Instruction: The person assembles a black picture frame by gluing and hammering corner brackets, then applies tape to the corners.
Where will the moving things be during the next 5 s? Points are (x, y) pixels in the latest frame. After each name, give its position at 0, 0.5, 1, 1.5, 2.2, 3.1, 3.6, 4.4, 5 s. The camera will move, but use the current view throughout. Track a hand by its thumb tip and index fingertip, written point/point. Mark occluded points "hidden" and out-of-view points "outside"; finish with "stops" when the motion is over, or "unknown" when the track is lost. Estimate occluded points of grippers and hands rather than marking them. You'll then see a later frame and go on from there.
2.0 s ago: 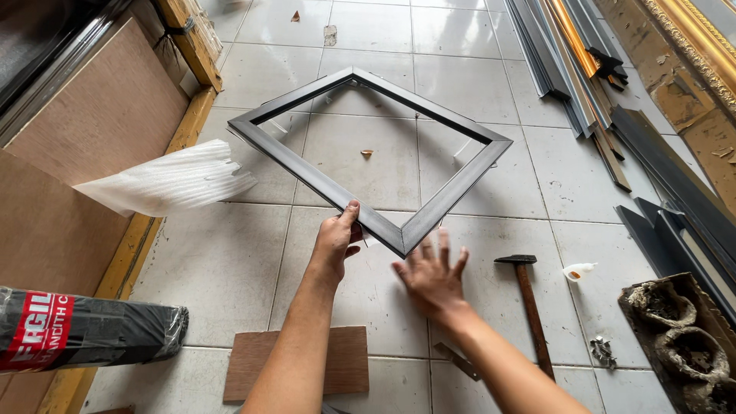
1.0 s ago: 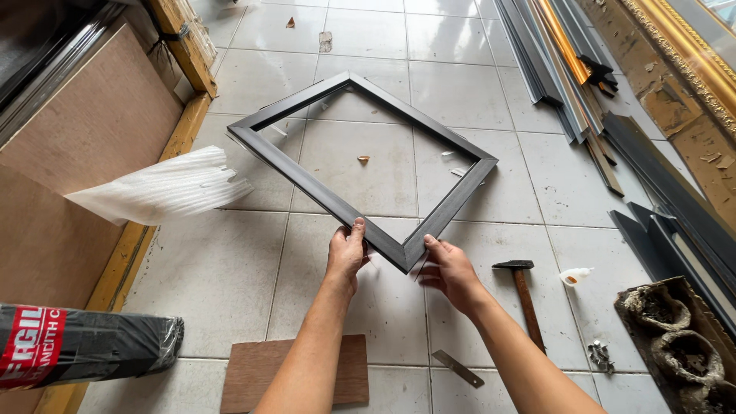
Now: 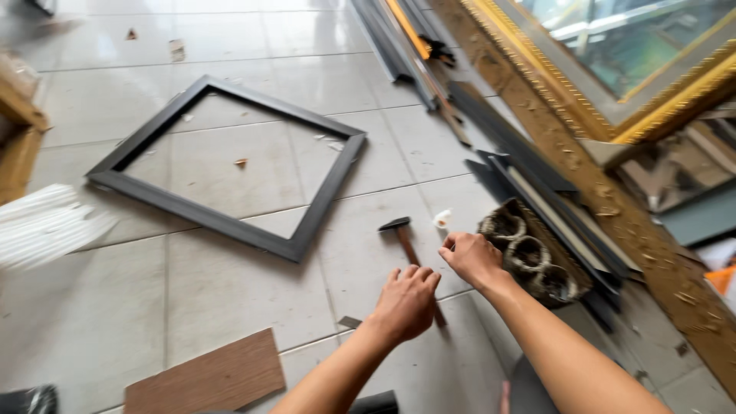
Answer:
wooden-handled hammer: (414, 261) (414, 261) (414, 261) (414, 261) (414, 261) (414, 261) (414, 261) (400, 253) (336, 267)
small metal corner bracket: hidden hidden hidden hidden (487, 283) (360, 251) (294, 245) hidden hidden
left hand: (425, 304)/(435, 282) (456, 317)/(456, 281) (497, 303)/(500, 270) (519, 325)/(535, 286) (471, 321)/(482, 285) (323, 284)/(323, 254) (287, 267)/(273, 248) (311, 293)/(299, 260) (314, 290)/(297, 258)
right hand: (444, 248)/(445, 252) (466, 266)/(464, 268) (540, 255)/(536, 258) (542, 287)/(546, 285) (495, 282)/(489, 280) (363, 257)/(358, 251) (308, 248)/(294, 244) (366, 239)/(366, 216) (325, 261)/(307, 234)

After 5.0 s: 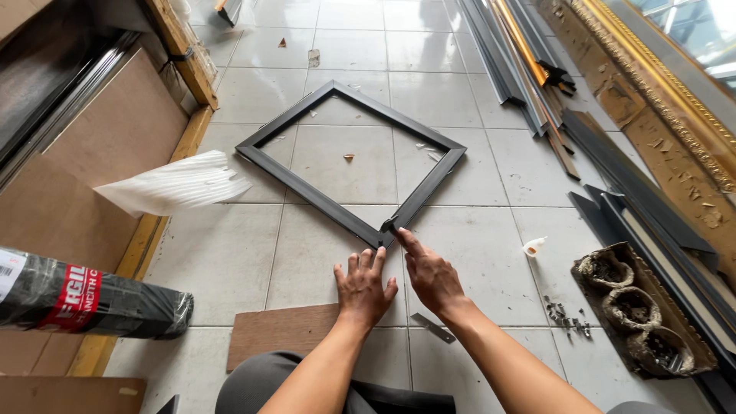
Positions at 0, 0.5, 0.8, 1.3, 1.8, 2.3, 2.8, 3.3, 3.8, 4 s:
black picture frame: (352, 159) (352, 159) (352, 159) (352, 159) (352, 159) (352, 159) (352, 159) (347, 155) (336, 156) (343, 147)
wooden-handled hammer: (421, 265) (418, 268) (420, 265) (418, 265) (418, 264) (417, 276) (459, 289) (447, 257) stops
left hand: (392, 282)/(383, 250) (391, 282)/(383, 251) (392, 283)/(384, 252) (392, 282)/(384, 252) (392, 282)/(384, 252) (393, 283)/(385, 254) (389, 262)/(382, 254) (383, 254)/(375, 223) (301, 243)/(322, 218) (296, 214)/(297, 171)
right hand: (410, 257)/(399, 229) (405, 262)/(392, 233) (406, 257)/(394, 228) (404, 256)/(390, 228) (403, 257)/(391, 228) (406, 262)/(392, 237) (445, 260)/(447, 274) (426, 232)/(435, 223) (433, 201)/(422, 179) (431, 190)/(429, 175)

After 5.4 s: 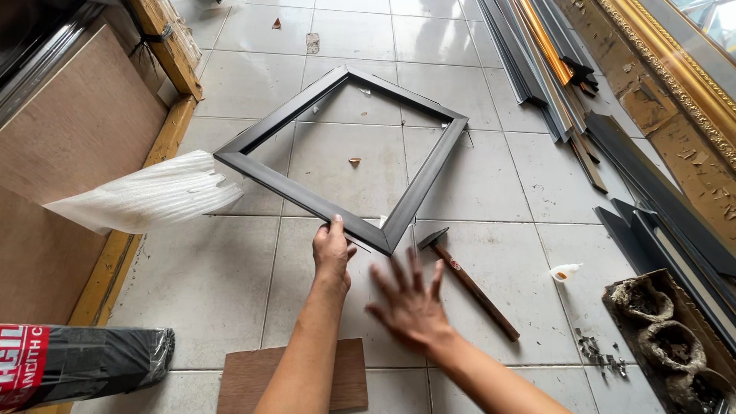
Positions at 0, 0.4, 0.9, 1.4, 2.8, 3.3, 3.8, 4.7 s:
black picture frame: (348, 152) (355, 161) (356, 169) (359, 173) stops
left hand: (335, 216)/(345, 224) (357, 233)/(353, 232) (355, 242)/(349, 246) (391, 275)/(392, 297) (389, 286)/(394, 247) (384, 281)/(387, 252) (356, 267)/(393, 248) (375, 272)/(393, 253)
right hand: (366, 309)/(372, 265) (407, 282)/(402, 299) (411, 245)/(405, 272) (397, 255)/(405, 274) (414, 249)/(405, 250) (421, 270)/(426, 266) (439, 272)/(423, 271) (438, 266)/(438, 268)

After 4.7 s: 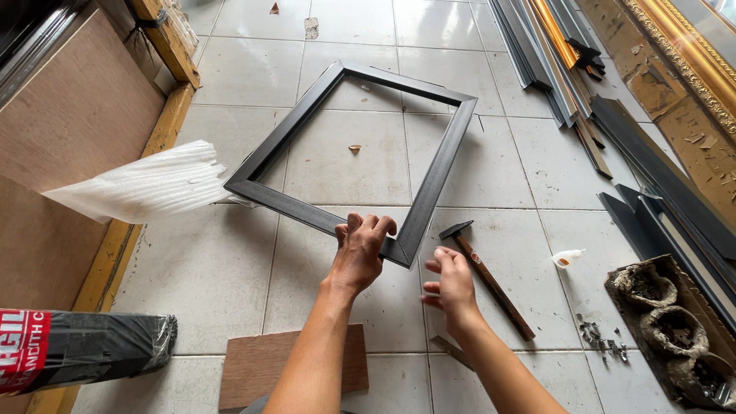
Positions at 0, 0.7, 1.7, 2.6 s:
small metal corner bracket: hidden hidden (602, 321) (397, 245)
left hand: (374, 257)/(392, 238) (388, 242)/(371, 251) (589, 376)/(597, 344) (392, 259)/(384, 236)
right hand: (437, 251)/(437, 253) (415, 230)/(415, 236) (612, 322)/(596, 314) (402, 248)/(399, 245)

